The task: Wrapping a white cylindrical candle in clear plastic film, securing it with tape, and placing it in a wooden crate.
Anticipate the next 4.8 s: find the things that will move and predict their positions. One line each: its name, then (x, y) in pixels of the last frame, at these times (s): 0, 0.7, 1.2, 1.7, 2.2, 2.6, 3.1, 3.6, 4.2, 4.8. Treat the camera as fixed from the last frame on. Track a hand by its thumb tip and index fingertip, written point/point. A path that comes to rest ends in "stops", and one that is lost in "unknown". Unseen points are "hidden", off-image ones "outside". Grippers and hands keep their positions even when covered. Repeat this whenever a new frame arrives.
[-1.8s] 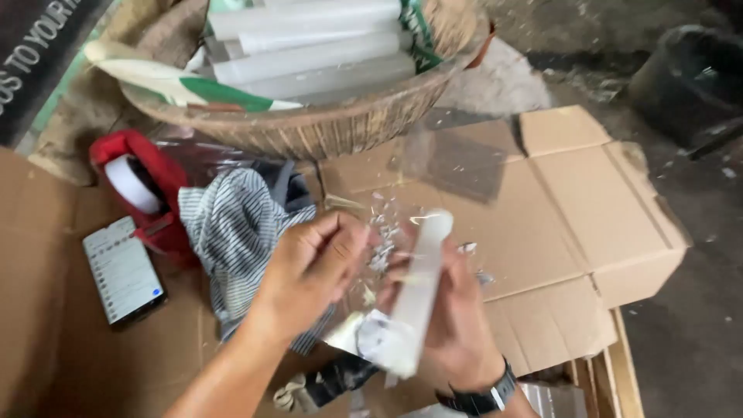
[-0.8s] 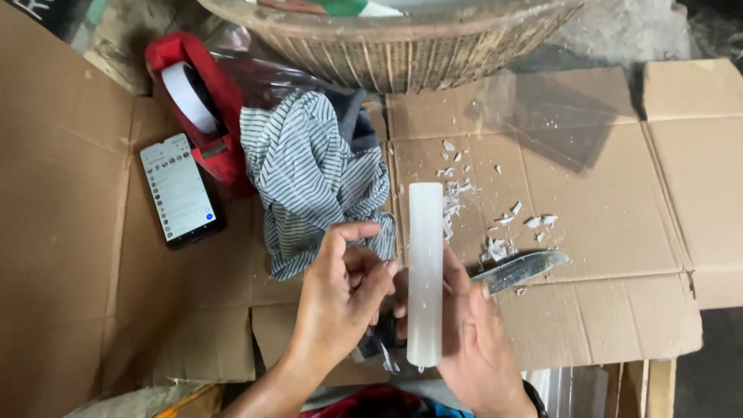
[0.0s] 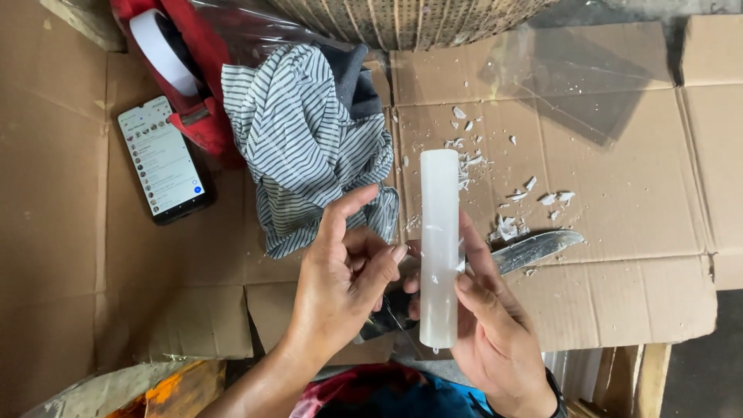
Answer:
white cylindrical candle: (439, 248) (454, 263) (447, 256) (424, 261) (431, 294) (449, 301) (449, 268) (491, 242) (505, 237) (503, 242)
clear plastic film sheet: (427, 255) (450, 264) (442, 258) (419, 263) (429, 294) (449, 301) (446, 268) (446, 211) (468, 204) (487, 231)
left hand: (400, 252)/(378, 193) (144, 124)/(128, 117) (165, 108)/(181, 124) (134, 138)/(127, 146) (422, 302)/(420, 296) (447, 263)/(446, 260) (471, 290)/(477, 178) (417, 240)/(412, 251) (433, 203)/(420, 230) (445, 204)/(431, 219)
right hand: (462, 278)/(451, 210) (481, 310)/(471, 233) (474, 302)/(462, 223) (449, 302)/(434, 223) (447, 307)/(425, 219) (466, 320)/(443, 240) (465, 318)/(488, 210) (507, 306)/(480, 215) (532, 258)/(496, 205) (528, 243)/(484, 204)

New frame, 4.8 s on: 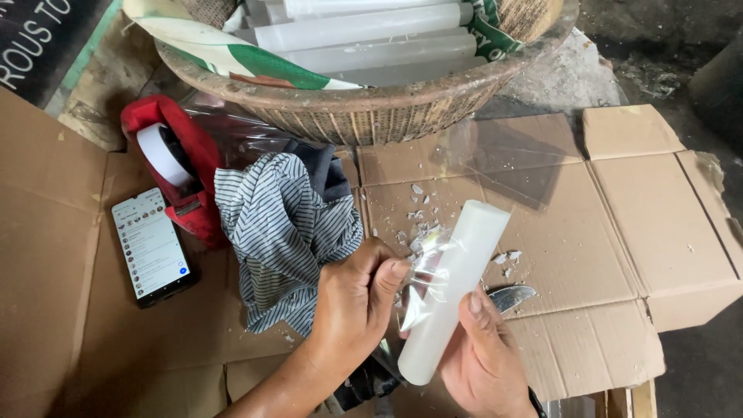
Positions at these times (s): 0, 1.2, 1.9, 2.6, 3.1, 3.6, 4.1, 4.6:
white cylindrical candle: (454, 293) (448, 297) (477, 314) (457, 304) (431, 292) (429, 281) (438, 289) (449, 292)
clear plastic film sheet: (439, 284) (446, 295) (472, 311) (457, 302) (431, 289) (427, 278) (432, 288) (441, 290)
left hand: (400, 264)/(393, 277) (430, 288)/(400, 293) (432, 313)/(422, 321) (426, 293)/(417, 268) (441, 300)/(401, 293) (419, 299)/(395, 284) (409, 281)/(395, 284) (409, 276)/(399, 282)
right hand: (472, 292)/(437, 262) (476, 290)/(441, 247) (471, 337)/(459, 258) (465, 323)/(465, 270) (425, 324)/(447, 274) (411, 320)/(415, 290) (460, 296)/(420, 286) (460, 302)/(434, 276)

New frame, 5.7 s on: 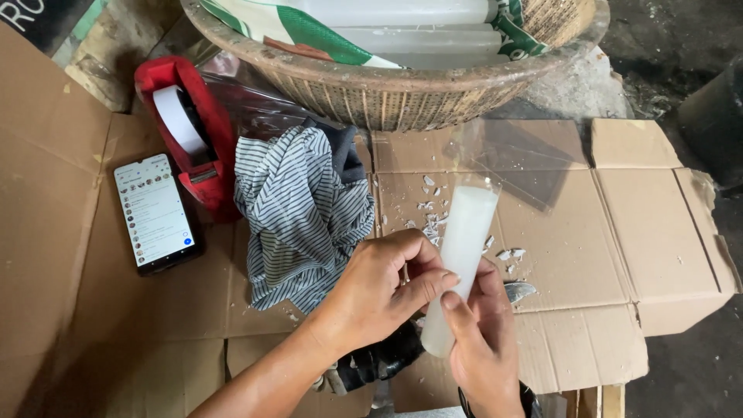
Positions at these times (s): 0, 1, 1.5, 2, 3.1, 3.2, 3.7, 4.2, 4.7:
white cylindrical candle: (460, 267) (493, 270) (448, 272) (418, 260) (458, 286) (455, 290) (453, 276) (466, 281) (427, 301)
clear plastic film sheet: (460, 265) (494, 266) (448, 268) (418, 259) (458, 283) (455, 287) (453, 274) (465, 279) (427, 298)
left hand: (452, 277)/(430, 280) (180, 151)/(180, 172) (187, 190)/(193, 200) (407, 313)/(366, 309) (428, 366)/(426, 274) (417, 396)/(426, 273) (388, 356)/(352, 265) (170, 150)/(182, 160) (175, 195)/(175, 194)
right hand: (450, 296)/(450, 261) (475, 303)/(469, 282) (455, 298)/(422, 253) (408, 291)/(413, 253) (473, 312)/(426, 255) (468, 316)/(421, 258) (460, 306)/(439, 258) (474, 291)/(443, 253) (441, 296)/(399, 251)

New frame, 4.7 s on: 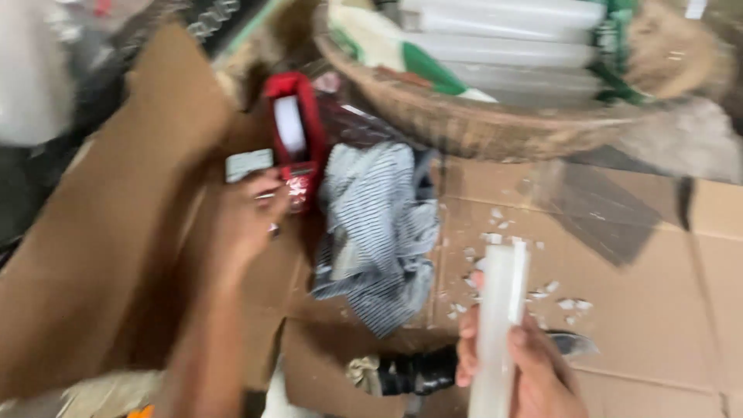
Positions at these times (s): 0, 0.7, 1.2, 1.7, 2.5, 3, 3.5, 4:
white cylindrical candle: (498, 334) (492, 344) (524, 352) (523, 356) (503, 354) (496, 337) (524, 315) (512, 300)
clear plastic film sheet: (498, 332) (492, 342) (525, 350) (525, 354) (503, 351) (493, 336) (525, 313) (511, 297)
left hand: (284, 190)/(282, 189) (482, 309)/(447, 297) (453, 295)/(433, 264) (505, 308)/(475, 309) (476, 302)/(482, 295) (502, 311)/(491, 249) (288, 154)/(289, 165) (296, 188)/(296, 190)
right hand: (516, 332)/(474, 281) (481, 351)/(482, 289) (534, 361)/(487, 336) (532, 373)/(499, 318) (525, 377)/(455, 318) (514, 365)/(463, 337) (527, 322)/(503, 283) (523, 308)/(483, 285)

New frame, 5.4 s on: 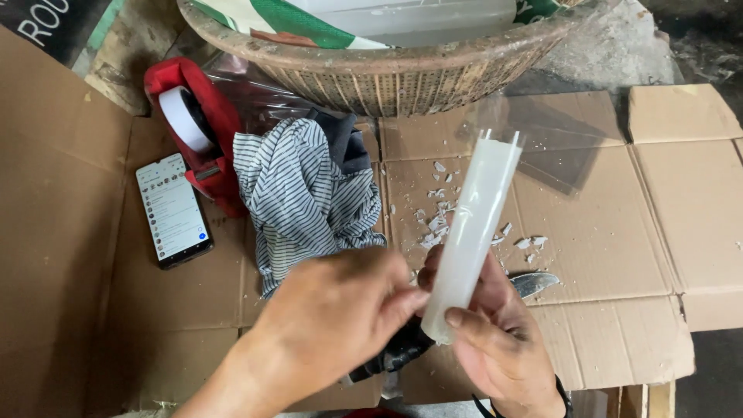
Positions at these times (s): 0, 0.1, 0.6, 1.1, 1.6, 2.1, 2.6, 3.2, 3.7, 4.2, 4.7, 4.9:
white cylindrical candle: (470, 240) (488, 240) (512, 263) (508, 277) (494, 280) (502, 268) (464, 283) (423, 308) (404, 331) (421, 343) (423, 335) (426, 343)
clear plastic film sheet: (470, 238) (489, 237) (510, 263) (510, 277) (494, 280) (502, 268) (464, 282) (422, 306) (404, 327) (419, 338) (423, 327) (427, 339)
left hand: (421, 301)/(395, 298) (382, 272)/(349, 249) (422, 314)/(402, 319) (427, 310)/(410, 314) (406, 284)/(449, 313) (409, 357)/(424, 311) (180, 159)/(187, 177) (193, 203)/(198, 205) (316, 305)/(350, 303) (380, 289)/(402, 275) (409, 294)/(407, 294) (421, 295)/(407, 310)
right hand: (450, 318)/(446, 245) (462, 318)/(462, 237) (504, 300)/(481, 233) (511, 303)/(469, 272) (510, 309)/(462, 278) (513, 289)/(473, 282) (479, 292)/(448, 253) (425, 298)/(409, 244) (408, 322)/(390, 243) (420, 319)/(384, 284) (417, 355)/(431, 285) (421, 369)/(450, 308)

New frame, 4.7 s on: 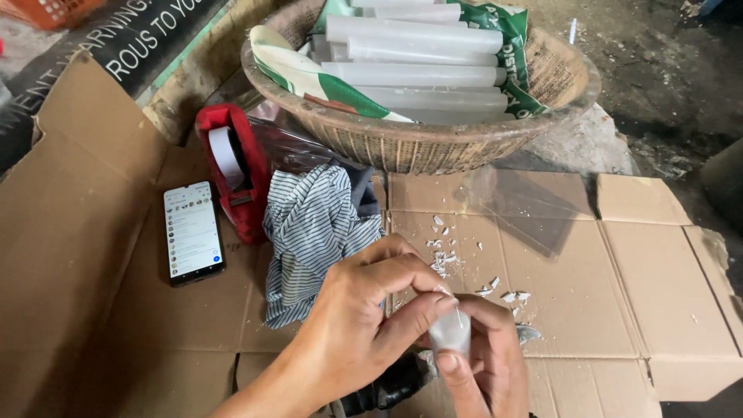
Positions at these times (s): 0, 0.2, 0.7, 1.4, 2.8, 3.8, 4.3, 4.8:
white cylindrical candle: (450, 339) (450, 348) (447, 359) (349, 305) (364, 283) (344, 273) (352, 271) (345, 274)
clear plastic film sheet: (450, 332) (452, 344) (448, 357) (350, 304) (364, 283) (344, 272) (352, 270) (345, 273)
left hand: (448, 298)/(445, 300) (454, 303)/(442, 315) (450, 322)/(436, 300) (330, 284)/(344, 281) (220, 185)/(225, 187) (318, 282)/(343, 277) (330, 274)/(356, 266) (318, 274)/(329, 266)
right hand: (443, 358)/(450, 307) (443, 373)/(465, 327) (437, 375)/(488, 334) (344, 329)/(373, 268) (359, 292)/(387, 256) (354, 284)/(351, 245) (364, 287)/(357, 246) (358, 276)/(346, 252)

